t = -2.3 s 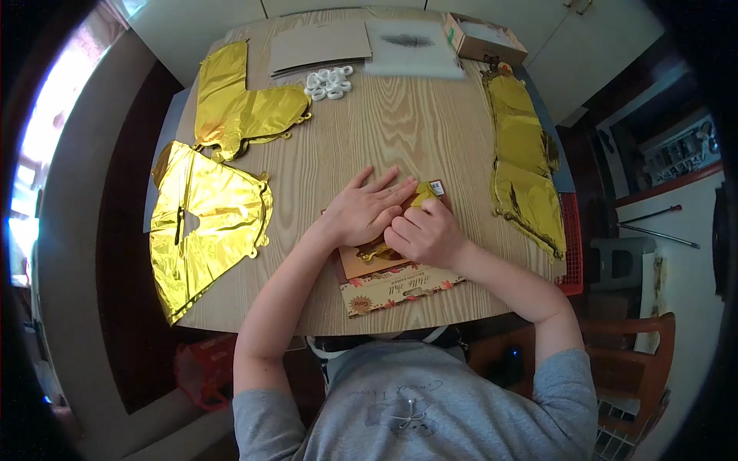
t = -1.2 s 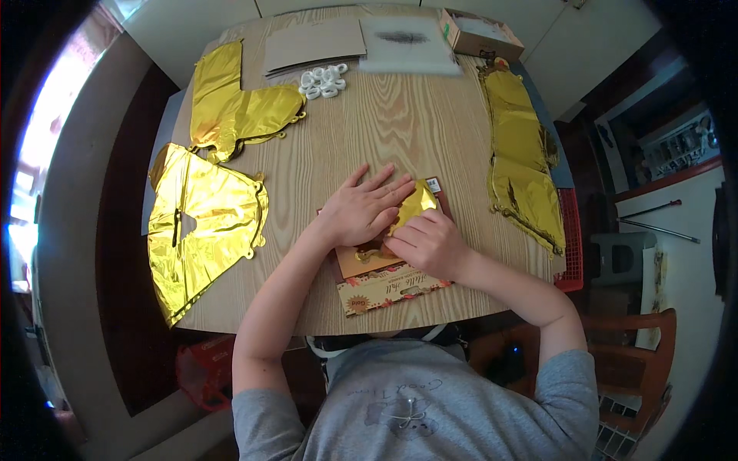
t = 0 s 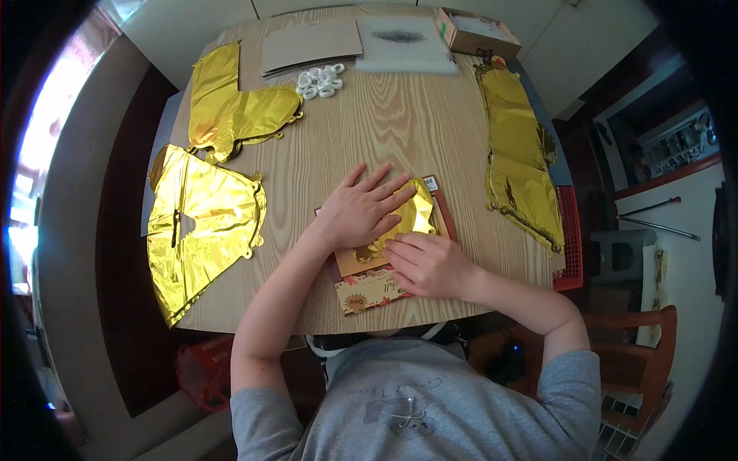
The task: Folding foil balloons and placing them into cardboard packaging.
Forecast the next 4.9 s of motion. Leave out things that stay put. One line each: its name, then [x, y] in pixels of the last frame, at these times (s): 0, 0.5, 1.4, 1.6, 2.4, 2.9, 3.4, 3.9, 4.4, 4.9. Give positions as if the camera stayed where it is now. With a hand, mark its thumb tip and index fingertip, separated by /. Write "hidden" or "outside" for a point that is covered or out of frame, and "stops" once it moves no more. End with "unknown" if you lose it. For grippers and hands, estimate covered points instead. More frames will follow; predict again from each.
left hand: [395, 218]/[411, 186] [394, 219]/[412, 186] [393, 215]/[411, 185] [396, 213]/[415, 184] [406, 225]/[425, 211] [405, 236]/[426, 216] [403, 249]/[425, 233] [401, 252]/[421, 233] [391, 268]/[380, 202] [363, 223]/[346, 173]
right hand: [396, 274]/[389, 252] [388, 295]/[379, 254] [398, 297]/[387, 252] [397, 298]/[386, 252] [422, 192]/[420, 188] [422, 204]/[422, 191] [421, 211]/[421, 191] [413, 208]/[404, 183] stops

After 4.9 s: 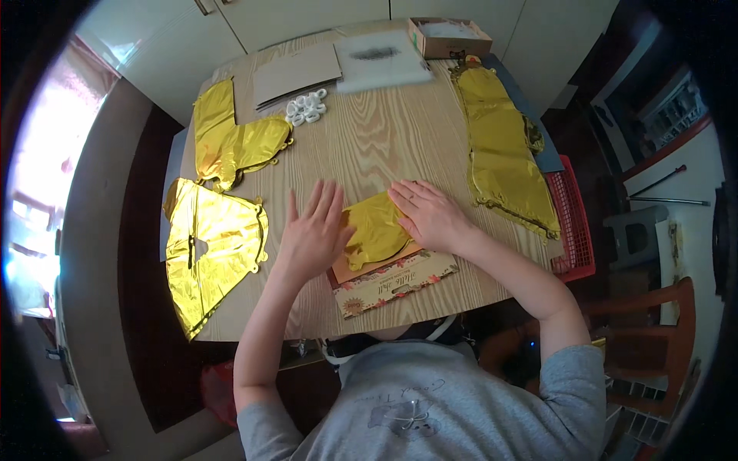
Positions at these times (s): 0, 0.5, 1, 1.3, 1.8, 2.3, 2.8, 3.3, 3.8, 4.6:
folded gold foil balloon: [369, 229] [372, 228] [377, 228] [378, 228] [381, 237] stops
printed Hello Fall cardboard card: [379, 254] [379, 254] [387, 260] [421, 295] [544, 188] [480, 191] stops
left hand: [357, 232]/[337, 189] [396, 230]/[400, 188] [398, 234]/[407, 195] [399, 236]/[408, 196] [399, 258]/[407, 219] unknown
right hand: [403, 219]/[395, 189] [408, 245]/[407, 226] [407, 314]/[410, 294] [444, 338]/[445, 334] [597, 214]/[601, 211] [514, 177]/[517, 158] [404, 254]/[398, 210] [403, 255]/[398, 210] [408, 208]/[392, 193] [402, 227]/[391, 203]

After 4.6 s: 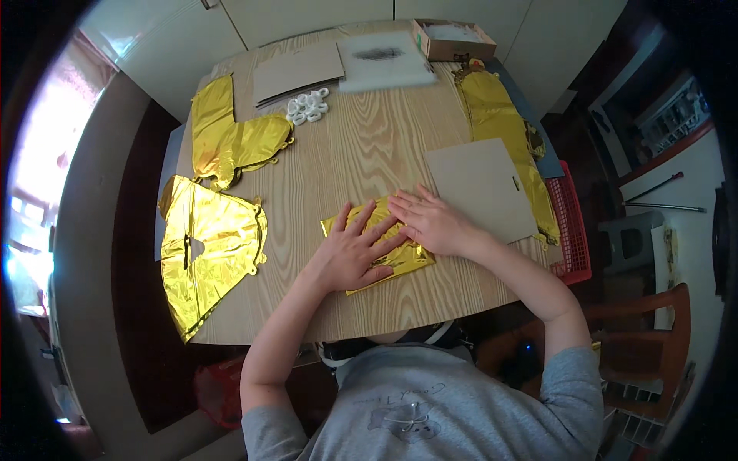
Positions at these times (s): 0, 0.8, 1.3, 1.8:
left hand: [391, 269]/[404, 233] [389, 276]/[400, 230] [372, 281]/[342, 220] [416, 286]/[384, 227]

